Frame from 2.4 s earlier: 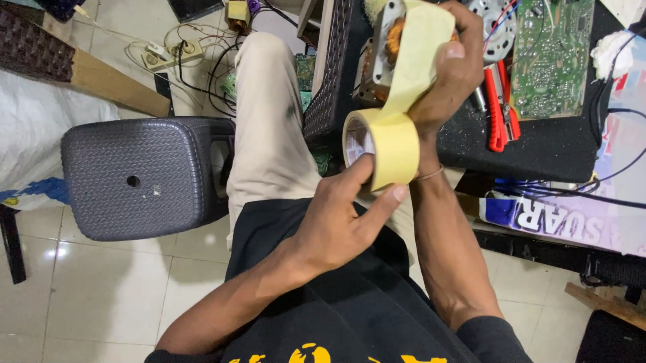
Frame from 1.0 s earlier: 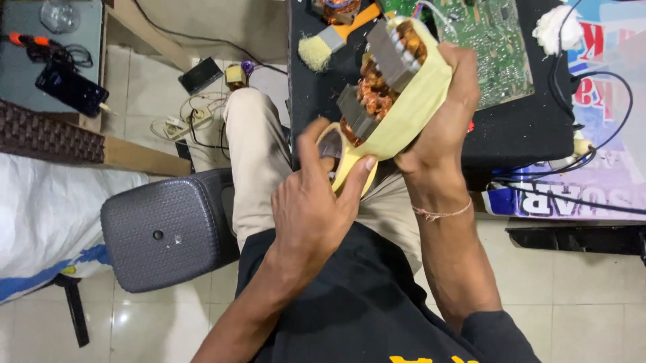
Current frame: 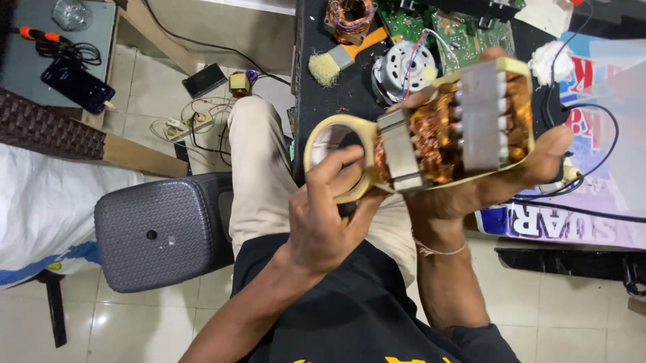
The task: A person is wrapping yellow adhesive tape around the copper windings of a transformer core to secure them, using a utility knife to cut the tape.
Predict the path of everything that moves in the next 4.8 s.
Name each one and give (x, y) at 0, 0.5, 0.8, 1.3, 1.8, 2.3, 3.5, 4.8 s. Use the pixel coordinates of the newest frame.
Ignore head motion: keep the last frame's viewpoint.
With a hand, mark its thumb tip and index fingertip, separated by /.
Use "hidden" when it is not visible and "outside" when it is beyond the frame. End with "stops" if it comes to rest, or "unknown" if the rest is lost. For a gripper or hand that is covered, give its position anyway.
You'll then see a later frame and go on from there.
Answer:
yellow tape roll: (340, 158) (375, 148) (373, 128) (366, 77) (376, 43) (393, 15) (413, 100) (373, 125)
stacked metal cores with copper windings: (452, 126) (472, 139) (448, 146) (383, 161) (363, 152) (359, 124) (372, 89) (370, 110)
left hand: (385, 192)/(351, 157) (384, 194)/(387, 130) (361, 129)/(396, 108) (353, 48)/(391, 50) outside outside (409, 63)/(432, 95) (366, 147)/(368, 126)
right hand: (511, 131)/(502, 82) (583, 160)/(522, 46) (518, 170)/(498, 72) (382, 195)/(409, 117) (347, 182)/(383, 116) (338, 142)/(381, 96) (381, 108)/(404, 57) (335, 132)/(399, 90)

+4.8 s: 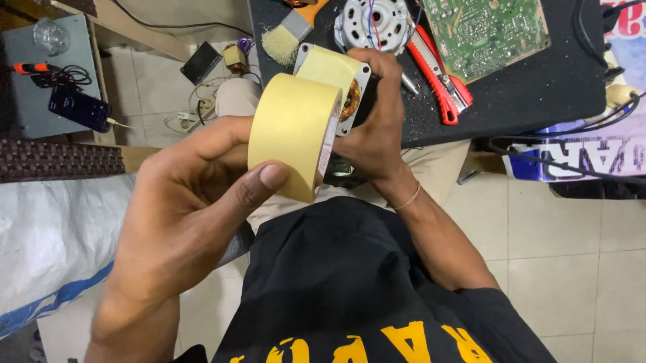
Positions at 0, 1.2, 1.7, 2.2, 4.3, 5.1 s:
yellow tape roll: (295, 136) (283, 202) (294, 187) (300, 182) (316, 199) (306, 209)
stacked metal cores with copper windings: (331, 86) (315, 111) (307, 117) (303, 103) hidden (317, 111)
left hand: (284, 172)/(296, 134) (282, 196)/(282, 206) (298, 177)/(287, 194) (301, 158)/(314, 175) (314, 168)/(330, 199) (305, 182)/(323, 209)
right hand: (300, 119)/(359, 55) (302, 145)/(327, 73) (333, 186)/(332, 75) (275, 141)/(305, 66) unknown

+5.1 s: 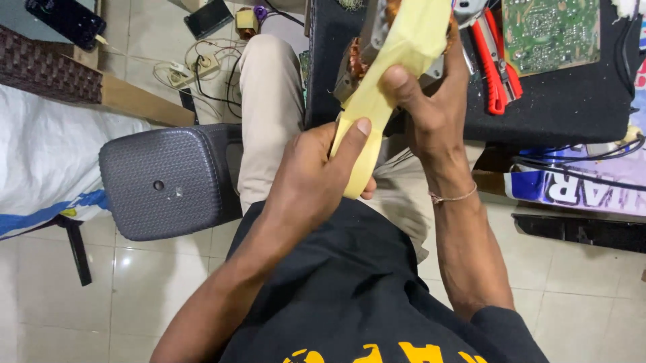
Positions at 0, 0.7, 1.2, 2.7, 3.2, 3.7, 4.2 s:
yellow tape roll: (355, 156) (351, 162) (337, 149) (359, 138) (345, 159) (350, 159) (351, 156)
stacked metal cores with copper windings: (399, 45) (404, 42) (400, 61) (412, 30) (363, 33) (364, 68) (370, 66)
left hand: (367, 122)/(371, 162) (392, 159)/(348, 169) (391, 150)/(333, 143) (372, 118)/(352, 57) (349, 138)/(335, 127) (350, 147)/(345, 138) (352, 134)/(347, 130)
right hand: (394, 73)/(416, 17) (491, 36)/outside (498, 20)/outside outside (362, 48)/(367, 22) (353, 111)/outside (366, 107)/(402, 26)

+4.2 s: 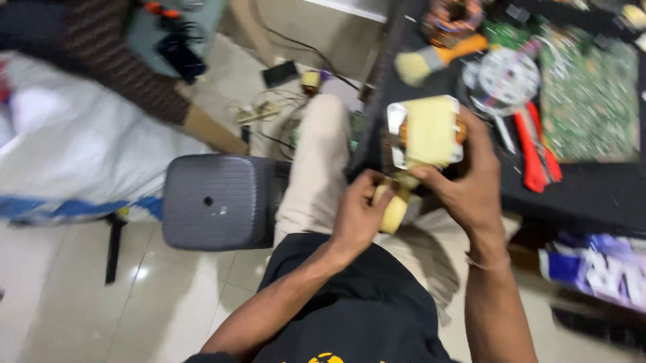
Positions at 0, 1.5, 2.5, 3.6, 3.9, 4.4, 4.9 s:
yellow tape roll: (391, 208) (394, 208) (385, 209) (382, 206) (380, 210) (377, 213) (375, 212)
red utility knife: (535, 147) (491, 251) (416, 212) (445, 221) (425, 214) (426, 233) (414, 209)
left hand: (395, 188)/(391, 184) (402, 182)/(398, 185) (388, 204)/(379, 182) (386, 203)/(376, 185) (384, 203)/(375, 186) (382, 207)/(370, 190) (381, 213)/(368, 204)
right hand: (415, 167)/(454, 111) (483, 268)/(488, 245) (426, 221)/(422, 201) (458, 236)/(453, 207) (441, 224)/(433, 199) (434, 238)/(428, 213) (434, 215)/(421, 198)

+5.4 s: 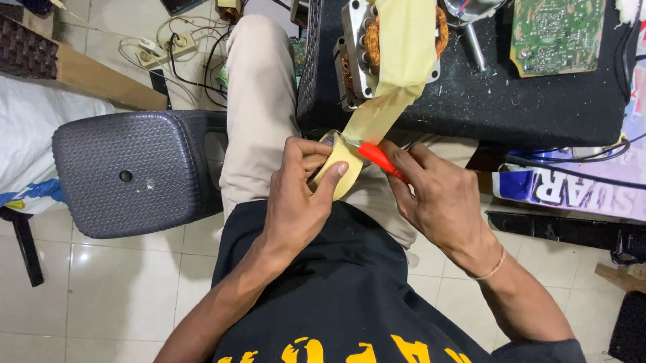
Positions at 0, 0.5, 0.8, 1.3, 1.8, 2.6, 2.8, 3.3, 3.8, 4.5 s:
yellow tape roll: (335, 167) (342, 168) (332, 171) (359, 197) (625, 82) (602, 48) stops
stacked metal cores with copper windings: (394, 48) (394, 48) (394, 48) (394, 48) (394, 48) (394, 48) (413, 42) (400, 1) outside (391, 15)
red utility knife: (378, 158) (392, 162) (381, 162) (445, 188) outside (616, 97) stops
left hand: (344, 166)/(327, 154) (348, 159)/(334, 146) (323, 150)/(317, 140) (355, 199)/(346, 186) (613, 121)/outside (491, 96)/(467, 22) (482, 82)/outside (478, 32)/outside outside outside
right hand: (391, 173)/(383, 152) (401, 164)/(394, 152) (385, 165)/(378, 155) (443, 187)/(447, 165) (631, 125)/outside (561, 133)/(556, 112) (422, 121)/(452, 84) (392, 96)/(426, 86) (310, 128)/(364, 50) (407, 149)/(430, 95)

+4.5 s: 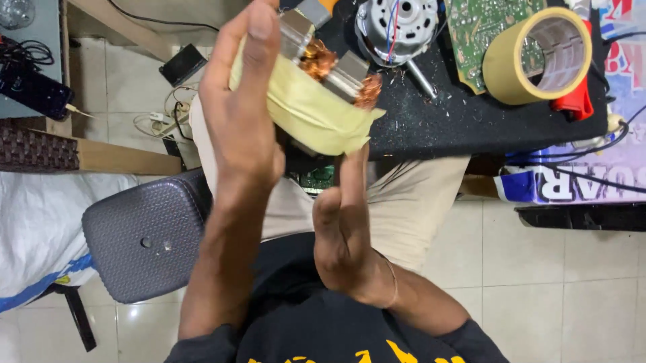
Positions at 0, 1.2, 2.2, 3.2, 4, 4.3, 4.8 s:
stacked metal cores with copper windings: (308, 86) (314, 77) (357, 110) (323, 137) (322, 147) (320, 131) (319, 119)
left hand: (256, 28)/(272, 0) (374, 122)/(292, 18) (366, 65)/(393, 55) (349, 154)/(327, 69) (345, 147)/(334, 130) (349, 139)/(329, 101) (336, 96)/(318, 55)
right hand: (340, 205)/(363, 144) (374, 165)/(412, 56) (338, 145)/(407, 54) (333, 139)/(338, 98) (330, 145)/(334, 98) (311, 164)/(368, 71) (316, 154)/(356, 83)

